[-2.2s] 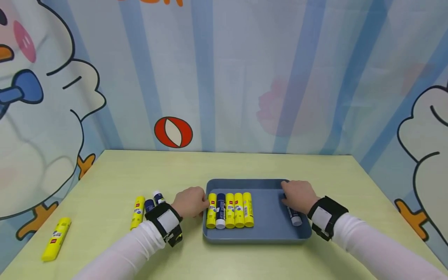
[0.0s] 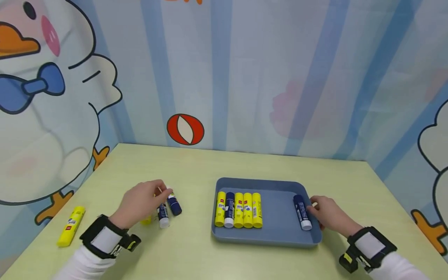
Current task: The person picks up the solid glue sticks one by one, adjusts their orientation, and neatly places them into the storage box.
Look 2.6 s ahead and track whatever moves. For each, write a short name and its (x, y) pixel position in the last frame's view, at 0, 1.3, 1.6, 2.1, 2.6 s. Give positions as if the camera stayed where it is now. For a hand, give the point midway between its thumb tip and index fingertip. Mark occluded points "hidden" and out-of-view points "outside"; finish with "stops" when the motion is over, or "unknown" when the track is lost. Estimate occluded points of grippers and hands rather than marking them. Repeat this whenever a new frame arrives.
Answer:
yellow glue stick: (148, 214) (140, 206) (142, 190) (202, 179) (257, 189)
left hand: (174, 190) (146, 202) (149, 188) (203, 176) (252, 185)

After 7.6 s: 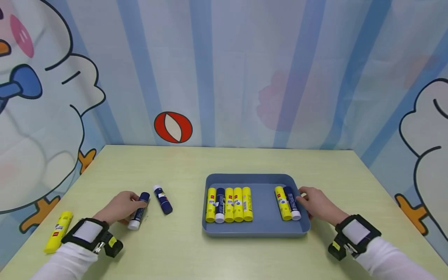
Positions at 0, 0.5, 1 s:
dark blue glue stick: (139, 211) (177, 188) hidden
left hand: (149, 198) (179, 175) unknown

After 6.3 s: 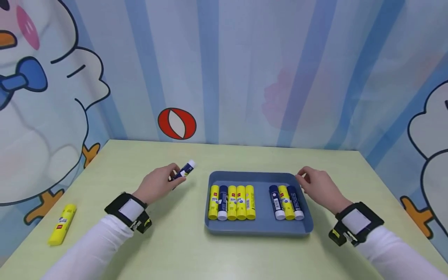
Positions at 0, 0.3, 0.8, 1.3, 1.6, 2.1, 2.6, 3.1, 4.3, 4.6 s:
dark blue glue stick: (182, 173) (216, 178) (243, 188) (247, 187) (266, 183) (274, 188) (274, 190) (269, 199) (269, 202) (268, 202)
left hand: (185, 175) (213, 179) (238, 186) (232, 183) (210, 178) (208, 192) stops
right hand: (290, 176) (265, 171) (248, 181) (254, 184) (269, 182) (274, 186) (272, 189) (267, 200) (267, 201) (275, 191)

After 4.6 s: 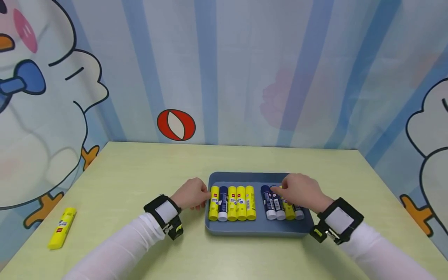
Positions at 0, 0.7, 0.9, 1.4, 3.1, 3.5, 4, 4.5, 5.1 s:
yellow glue stick: (62, 228) (62, 228) (62, 228) (62, 228) hidden (129, 198) (175, 187) (210, 185) (236, 196)
left hand: (210, 195) (209, 195) (203, 195) (171, 195) unknown
right hand: (275, 191) (298, 188) (296, 192) (295, 194) (295, 193) (295, 194) (295, 194) (274, 178) (240, 189)

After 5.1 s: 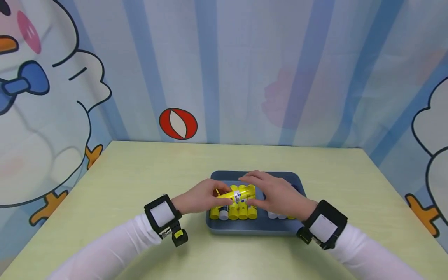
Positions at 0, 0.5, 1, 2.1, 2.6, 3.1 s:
yellow glue stick: (237, 195) (237, 198) (259, 183) (266, 197) (261, 199) (261, 201)
left hand: (232, 194) (233, 196) (215, 184) (209, 193) stops
right hand: (241, 188) (243, 195) (261, 187) (266, 195) (261, 200) (259, 201)

